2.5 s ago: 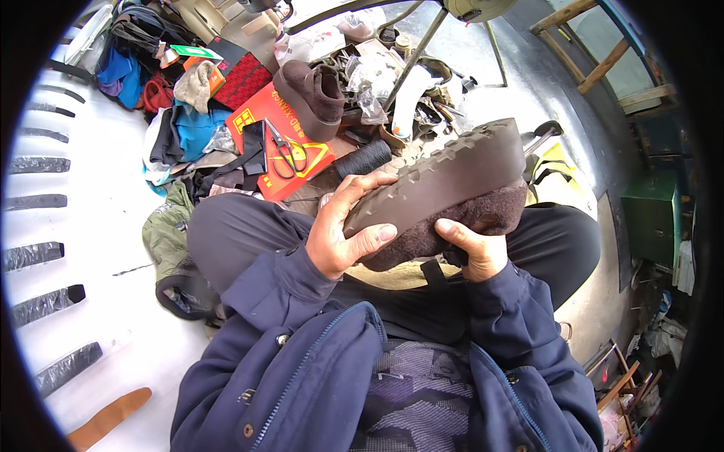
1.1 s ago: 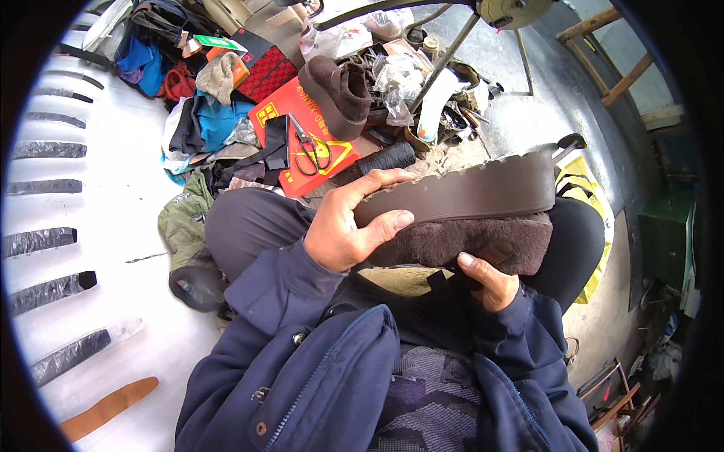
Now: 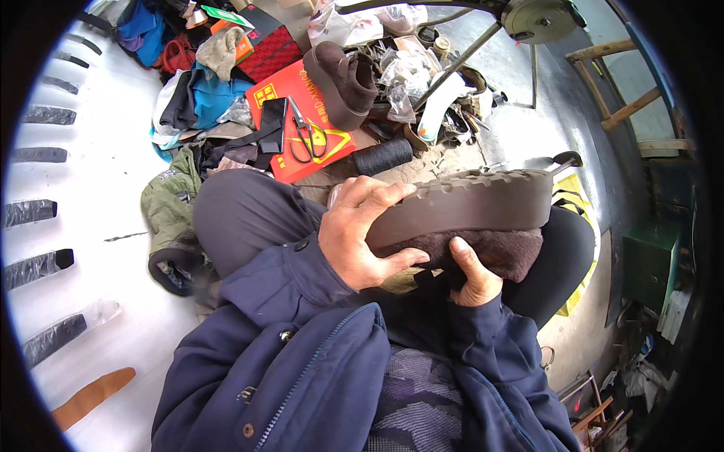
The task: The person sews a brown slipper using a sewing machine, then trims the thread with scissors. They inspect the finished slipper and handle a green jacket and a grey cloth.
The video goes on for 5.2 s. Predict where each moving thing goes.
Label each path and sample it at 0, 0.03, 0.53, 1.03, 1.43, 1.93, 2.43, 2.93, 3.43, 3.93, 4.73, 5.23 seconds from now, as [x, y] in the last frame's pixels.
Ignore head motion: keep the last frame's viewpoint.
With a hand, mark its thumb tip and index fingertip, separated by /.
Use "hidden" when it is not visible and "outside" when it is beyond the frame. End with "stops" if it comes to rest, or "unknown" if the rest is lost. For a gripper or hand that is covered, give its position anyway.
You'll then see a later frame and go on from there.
brown thick-soled slipper: [458, 221] [459, 222] [457, 221] [457, 222] [456, 226] [458, 228] [461, 227] [462, 226] [460, 229] [462, 228] [419, 153] [323, 105]
right hand: [454, 245]/[465, 211] [455, 245]/[466, 213] [452, 247]/[459, 219] [454, 249]/[455, 220] [453, 256]/[450, 220] [455, 269]/[448, 228] [454, 253]/[449, 225] [456, 252]/[459, 225] [461, 273]/[449, 244] [457, 254]/[458, 223] [459, 168]/[448, 150] [358, 97]/[349, 93]

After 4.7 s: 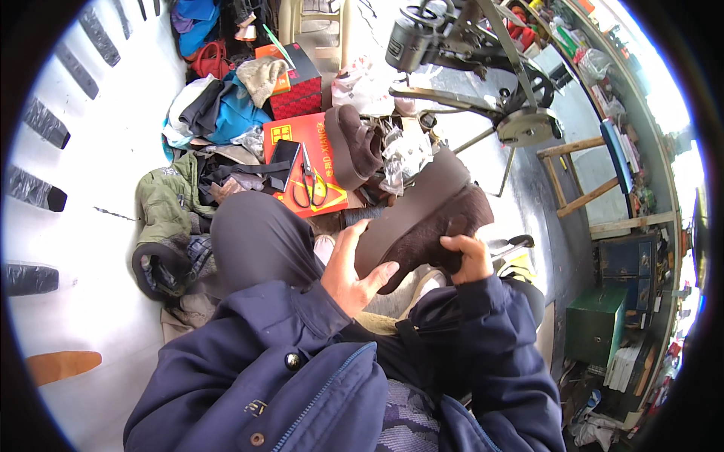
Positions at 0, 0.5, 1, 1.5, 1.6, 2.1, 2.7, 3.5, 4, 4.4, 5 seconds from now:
brown thick-soled slipper: [423, 219] [349, 163] [341, 126] [341, 108] [344, 106] [360, 112] [375, 99] [377, 103] stops
left hand: [395, 266]/[373, 221] [339, 210]/[313, 192] [325, 173]/[303, 152] [313, 127]/[303, 104] [314, 119]/[307, 99] [331, 128]/[321, 101] [344, 114]/[338, 83] [373, 100]/[361, 78] [376, 99]/[368, 72] [379, 100]/[370, 80] [386, 93]/[369, 75]
right hand: [447, 235]/[440, 221] [375, 164]/[367, 158] [366, 133]/[353, 129] [368, 100]/[358, 103] [372, 100]/[361, 101] [400, 118]/[387, 112] [424, 117]/[403, 102] [427, 117]/[406, 101] [432, 115]/[410, 96] [434, 117]/[415, 103] [434, 117]/[414, 106]

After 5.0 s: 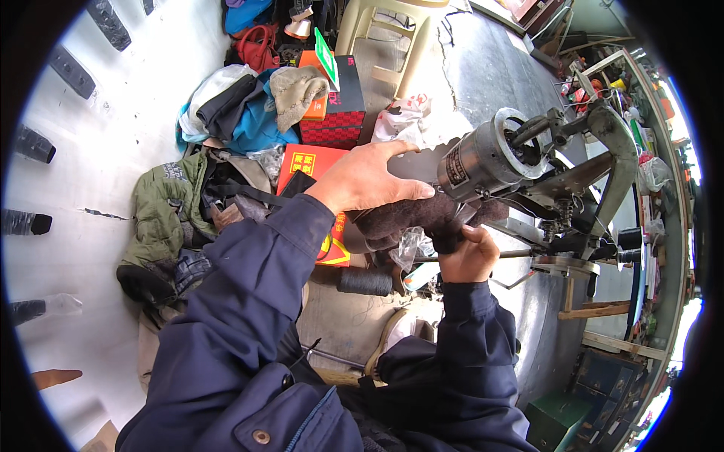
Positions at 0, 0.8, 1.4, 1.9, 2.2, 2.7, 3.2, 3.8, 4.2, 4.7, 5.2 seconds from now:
brown thick-soled slipper: [421, 192] [424, 190] [434, 188] [434, 190] [433, 187] [434, 188] [434, 192] [435, 183] [435, 181] [439, 183] [433, 188]
left hand: [427, 193]/[417, 150] [433, 201]/[419, 149] [434, 203]/[422, 152] [434, 200]/[423, 153] [434, 201]/[422, 153] [434, 201]/[424, 154] [433, 200]/[419, 150] [437, 197]/[424, 150] stops
right hand: [472, 228]/[456, 202] [468, 230]/[463, 207] [467, 227]/[465, 217] [526, 233]/[531, 228] [521, 204]/[520, 190] [557, 211]/[548, 212] [598, 302]/[602, 298] [456, 204]/[461, 187] [454, 193]/[456, 182] [446, 214]/[450, 210] [451, 226]/[454, 214]

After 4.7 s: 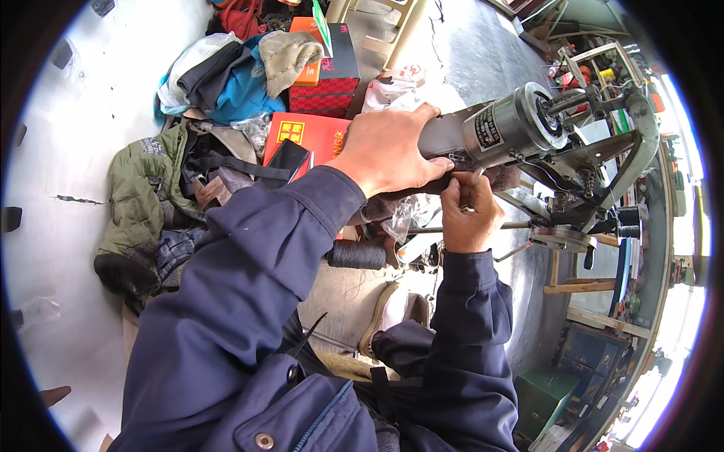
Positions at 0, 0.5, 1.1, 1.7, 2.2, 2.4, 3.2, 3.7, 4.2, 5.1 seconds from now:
right hand: [453, 182]/[457, 178] [458, 194]/[461, 182] [580, 257]/[586, 259] [527, 253]/[529, 263] [461, 178]/[506, 161] [464, 175]/[497, 156] [541, 255]/[548, 262] [524, 244]/[538, 239] [489, 174]/[492, 186] [540, 242]/[539, 248]

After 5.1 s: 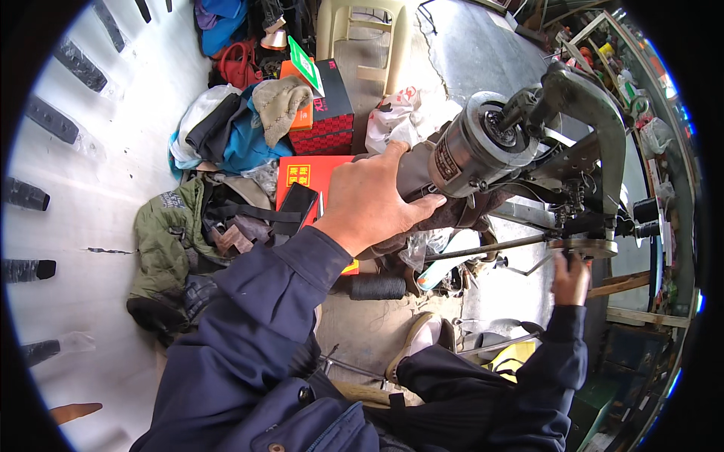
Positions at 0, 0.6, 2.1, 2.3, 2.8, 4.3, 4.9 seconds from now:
left hand: [434, 201]/[403, 149] [435, 200]/[403, 148] [439, 196]/[405, 141] [439, 197]/[405, 144] [441, 198]/[405, 143] [454, 220]/[436, 133] [434, 199]/[396, 149]
right hand: [560, 253]/[561, 259] [539, 262]/[539, 261] [594, 253]/[596, 253] [548, 261]/[548, 261] [546, 259]/[546, 262] [541, 258]/[548, 246] [541, 257]/[545, 250]

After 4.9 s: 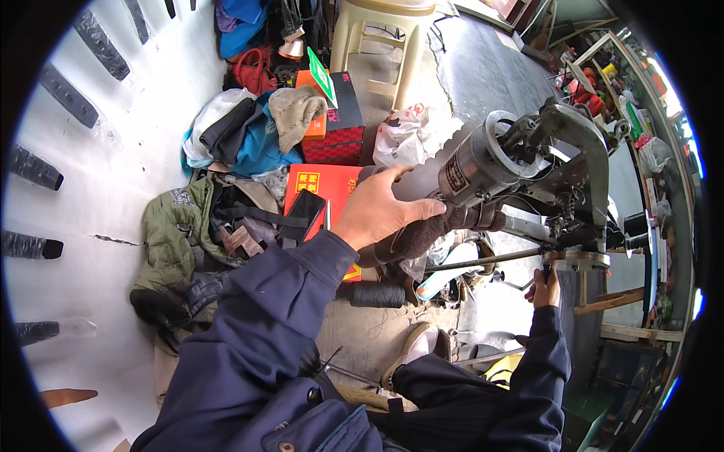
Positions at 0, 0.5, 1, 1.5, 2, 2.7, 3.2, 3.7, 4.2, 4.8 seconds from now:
sewing machine hand-crank wheel: [577, 260] [577, 260] [577, 260] [576, 261] [576, 261] [574, 260] [576, 261] [572, 260] [569, 258] [560, 257]
left hand: [439, 210]/[405, 162] [441, 217]/[416, 167] [439, 223]/[420, 160] [439, 221]/[423, 157] [445, 222]/[414, 154] [439, 218]/[425, 170] [440, 219]/[427, 162] [439, 216]/[430, 173] [435, 216]/[427, 178] [440, 217]/[432, 171]
right hand: [537, 271]/[541, 265] [580, 266]/[578, 268] [543, 272]/[542, 273] [565, 274]/[566, 273] [587, 270]/[585, 273] [561, 273]/[560, 275] [584, 273]/[584, 273] [591, 269]/[592, 268] [531, 267]/[531, 266] [534, 272]/[544, 264]

